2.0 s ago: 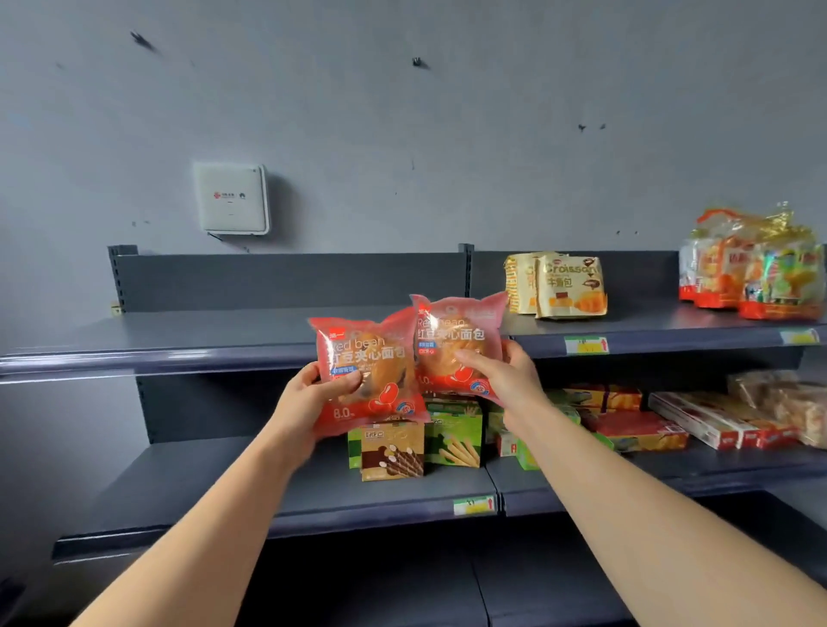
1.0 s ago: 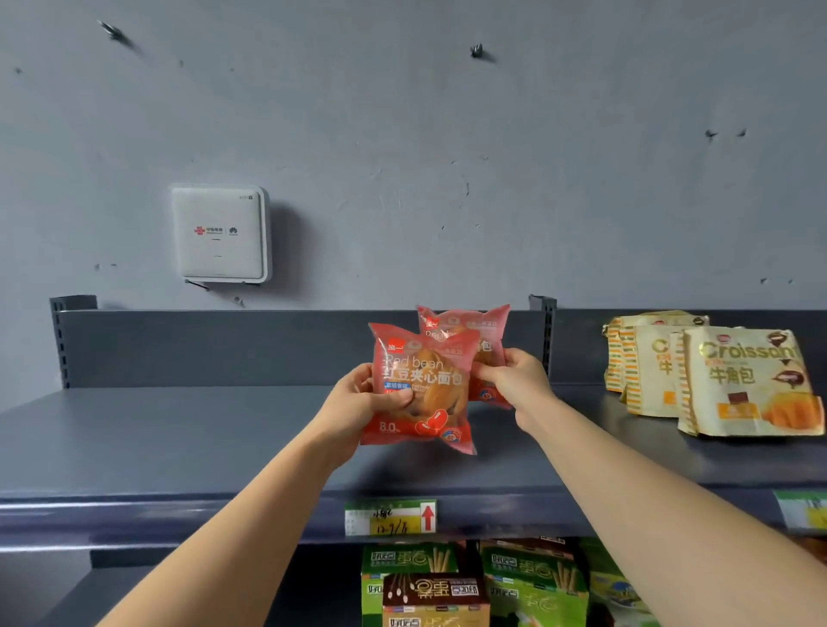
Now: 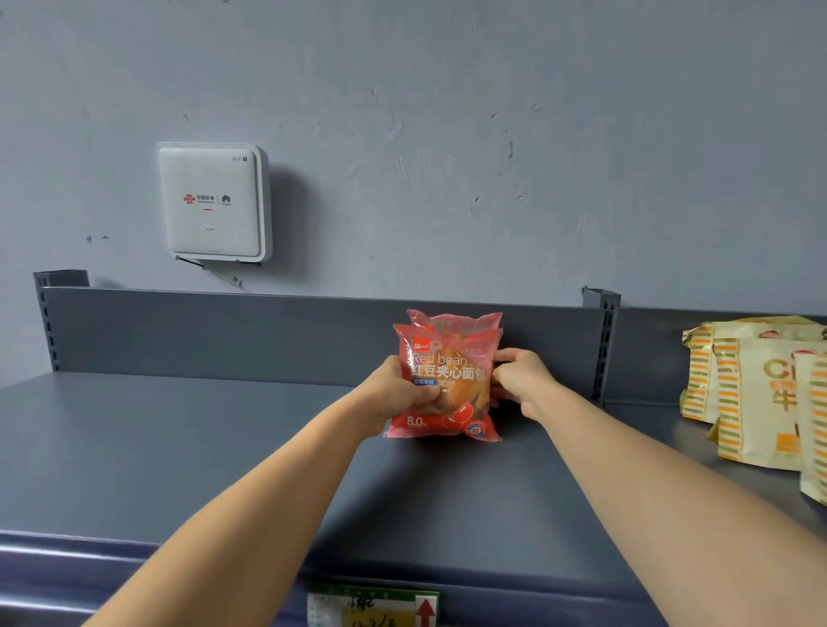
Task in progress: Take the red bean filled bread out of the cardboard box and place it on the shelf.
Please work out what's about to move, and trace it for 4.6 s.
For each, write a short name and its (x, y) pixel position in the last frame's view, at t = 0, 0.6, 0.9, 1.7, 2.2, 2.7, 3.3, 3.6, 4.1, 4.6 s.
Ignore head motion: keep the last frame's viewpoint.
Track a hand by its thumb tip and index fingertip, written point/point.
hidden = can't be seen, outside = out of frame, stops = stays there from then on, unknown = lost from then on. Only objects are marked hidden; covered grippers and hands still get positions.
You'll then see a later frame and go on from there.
left hand: (437, 398)/(426, 380) (435, 394)/(393, 362) (426, 419)/(401, 395) outside outside unknown
right hand: (492, 377)/(481, 363) (499, 382)/(502, 364) (524, 404)/(525, 391) outside unknown

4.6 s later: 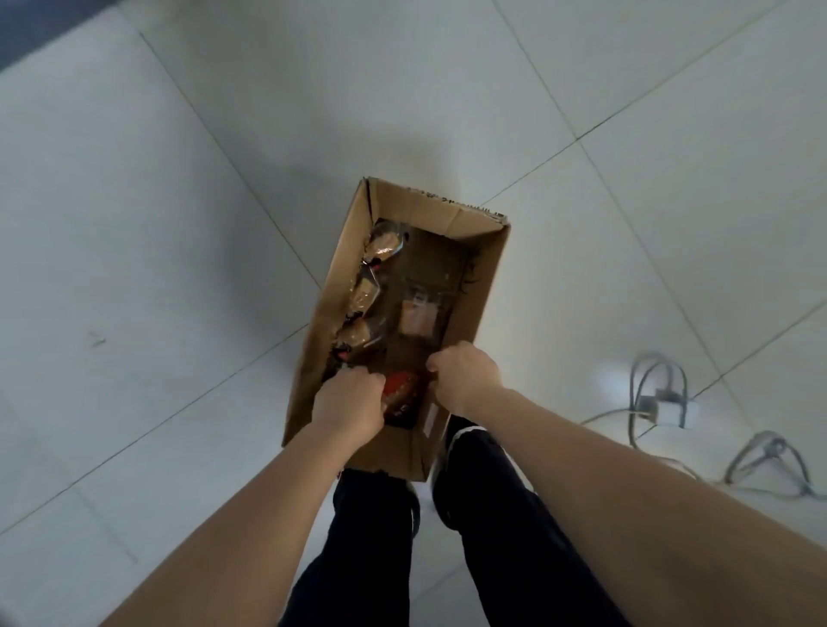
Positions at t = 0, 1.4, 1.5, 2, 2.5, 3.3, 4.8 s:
red bean bread in pink-red bag: (399, 392) (375, 374) (376, 373) (242, 454) hidden hidden hidden
milk layered toast in clear wrapper: (358, 336) (389, 314) (392, 306) (112, 231) hidden hidden hidden
left hand: (386, 394)/(381, 385) (380, 392)/(355, 357) (380, 395)/(358, 358) (139, 606)/(210, 319) unknown
right hand: (437, 376)/(431, 370) (422, 328)/(413, 321) (432, 320)/(422, 317) (305, 214)/(263, 202) unknown

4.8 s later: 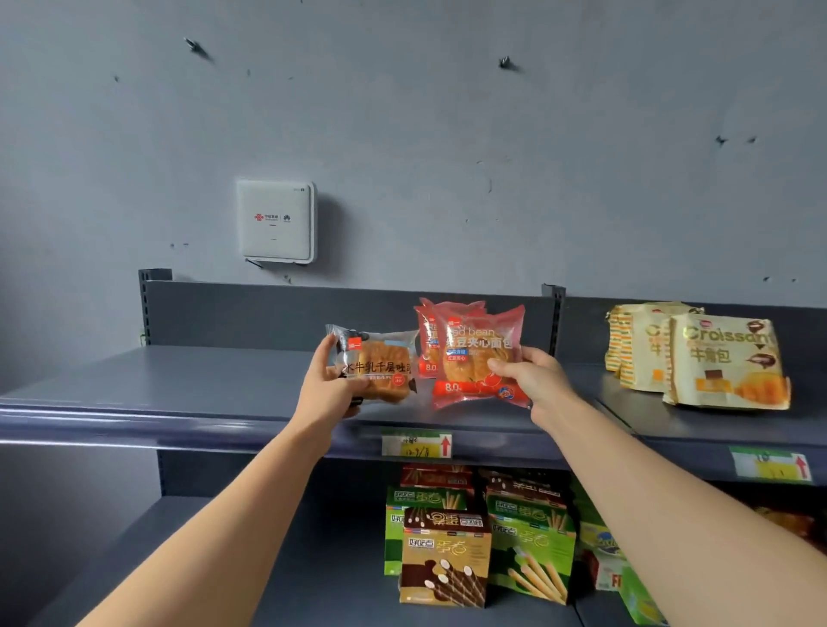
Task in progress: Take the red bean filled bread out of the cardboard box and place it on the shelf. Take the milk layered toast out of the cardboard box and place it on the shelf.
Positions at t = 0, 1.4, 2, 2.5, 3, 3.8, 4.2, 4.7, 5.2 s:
milk layered toast in clear wrapper: (376, 365) (364, 325) (368, 335) (368, 335) (366, 336) (366, 336) (366, 336) hidden hidden
left hand: (367, 381)/(336, 334) (354, 339)/(332, 308) (370, 342)/(360, 325) (346, 343)/(346, 327) (340, 345)/(357, 338) (445, 476)/(454, 464) outside/(537, 616) outside unknown
right hand: (484, 363)/(500, 351) (383, 330)/(393, 326) (381, 338)/(391, 324) (385, 336)/(393, 322) (388, 344)/(389, 329) (547, 508)/(544, 481) outside unknown

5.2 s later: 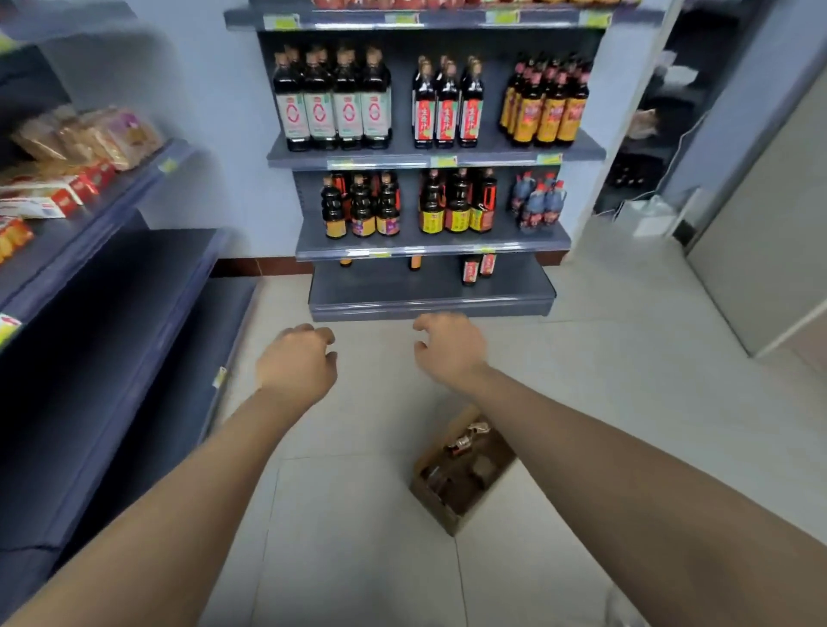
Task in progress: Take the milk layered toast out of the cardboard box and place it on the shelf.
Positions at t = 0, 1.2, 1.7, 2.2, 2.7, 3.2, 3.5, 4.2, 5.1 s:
milk layered toast in clear wrapper: (437, 480) (437, 480) (446, 467) (456, 454) (466, 440) (438, 371) (425, 332) (273, 316) hidden
milk layered toast in clear wrapper: (483, 467) (483, 467) (483, 467) (479, 463) (486, 425) (471, 331) (437, 310) (250, 269) outside
left hand: (328, 345)/(328, 335) (467, 395)/(465, 397) (451, 463)/(458, 458) (446, 477)/(446, 480) (470, 432)/(459, 431) (432, 364)/(427, 364) (424, 328)/(419, 323) (252, 298)/(259, 305) unknown
right hand: (421, 336)/(414, 320) (507, 404)/(506, 404) (486, 453)/(488, 447) (479, 466)/(486, 451) (487, 419)/(486, 427) (475, 329)/(464, 336) (432, 291)/(433, 313) (267, 266)/(262, 272) outside

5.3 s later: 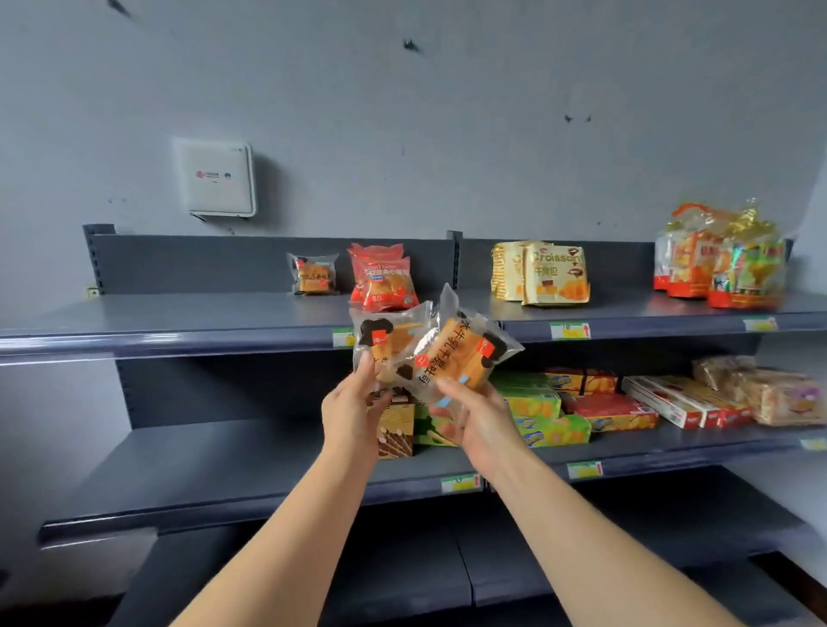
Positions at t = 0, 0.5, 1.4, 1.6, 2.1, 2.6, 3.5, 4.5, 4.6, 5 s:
milk layered toast in clear wrapper: (390, 343) (282, 294) (167, 252) (184, 249) (230, 254) (289, 264) (303, 282) (302, 282) (301, 281) (295, 281)
milk layered toast in clear wrapper: (457, 353) (346, 275) (250, 274) (240, 278) (267, 277) (320, 283) (311, 260) stops
left hand: (375, 354)/(390, 363) (269, 304)/(265, 310) (146, 258)/(145, 262) (163, 254)/(161, 257) (212, 258)/(210, 260) (274, 269)/(267, 267) (288, 284)/(280, 286) (277, 287)/(274, 287) (278, 290)/(275, 292) (289, 303)/(294, 308)
right hand: (432, 383)/(440, 374) (356, 279)/(364, 269) (258, 260)/(274, 257) (250, 264)/(261, 262) (275, 260)/(280, 260) (328, 268)/(334, 266) (337, 255)/(325, 264) (325, 275)/(330, 275) (322, 278)/(333, 275) (341, 294)/(343, 295)

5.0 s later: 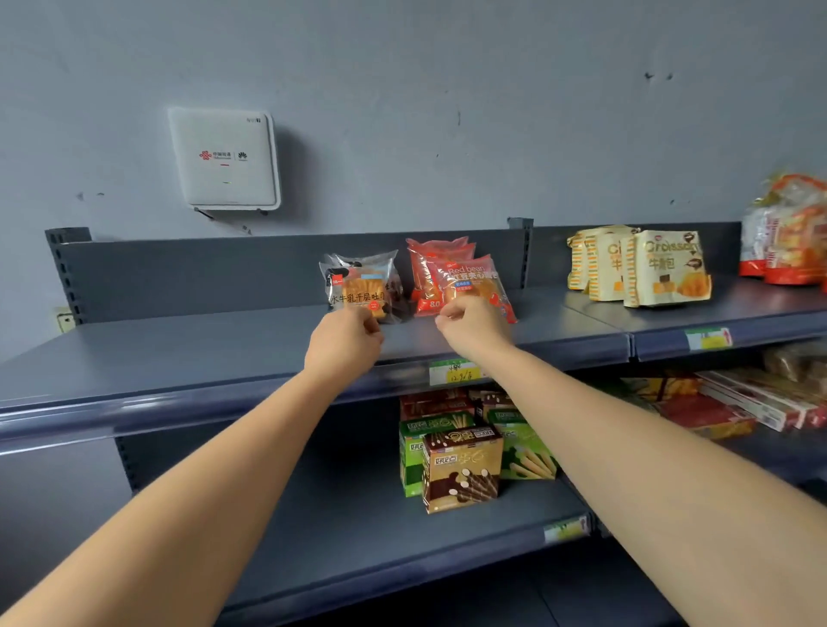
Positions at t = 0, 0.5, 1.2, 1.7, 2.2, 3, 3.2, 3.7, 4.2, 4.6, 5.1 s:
left hand: (371, 332)/(376, 337) (533, 444)/(530, 446) outside outside unknown
right hand: (441, 314)/(439, 314) (642, 453)/(634, 441) outside unknown

